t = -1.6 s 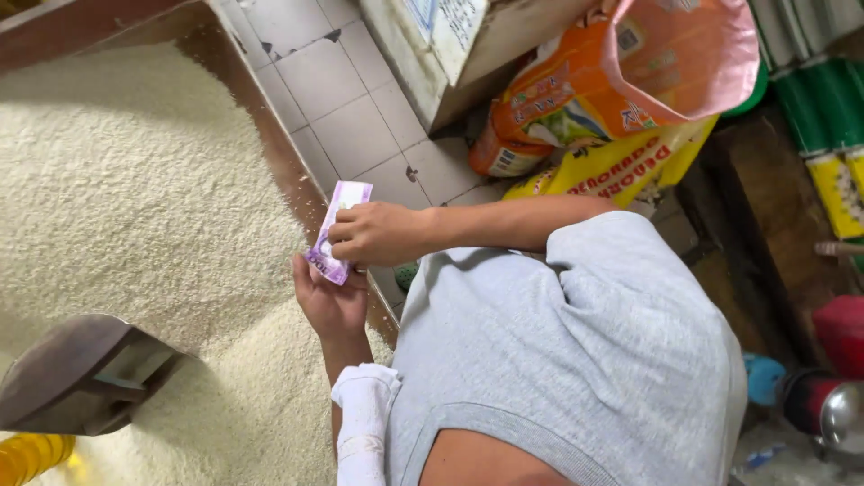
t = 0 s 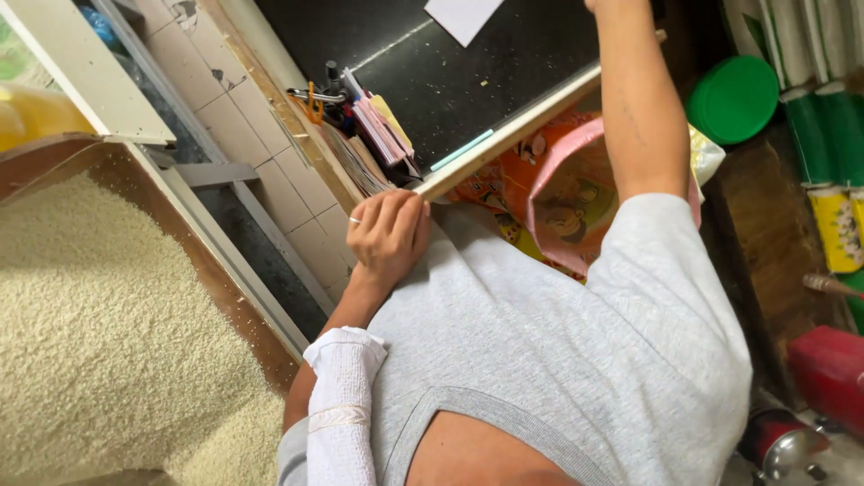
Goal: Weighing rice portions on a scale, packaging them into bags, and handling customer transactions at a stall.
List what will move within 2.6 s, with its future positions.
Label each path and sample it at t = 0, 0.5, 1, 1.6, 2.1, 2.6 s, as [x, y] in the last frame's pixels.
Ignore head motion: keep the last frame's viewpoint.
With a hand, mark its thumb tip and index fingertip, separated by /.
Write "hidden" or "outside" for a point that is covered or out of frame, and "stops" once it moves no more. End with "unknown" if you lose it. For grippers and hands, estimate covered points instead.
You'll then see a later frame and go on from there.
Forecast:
left hand: [428, 204]/[423, 200] [432, 204]/[429, 206] [380, 268]/[386, 267] outside unknown

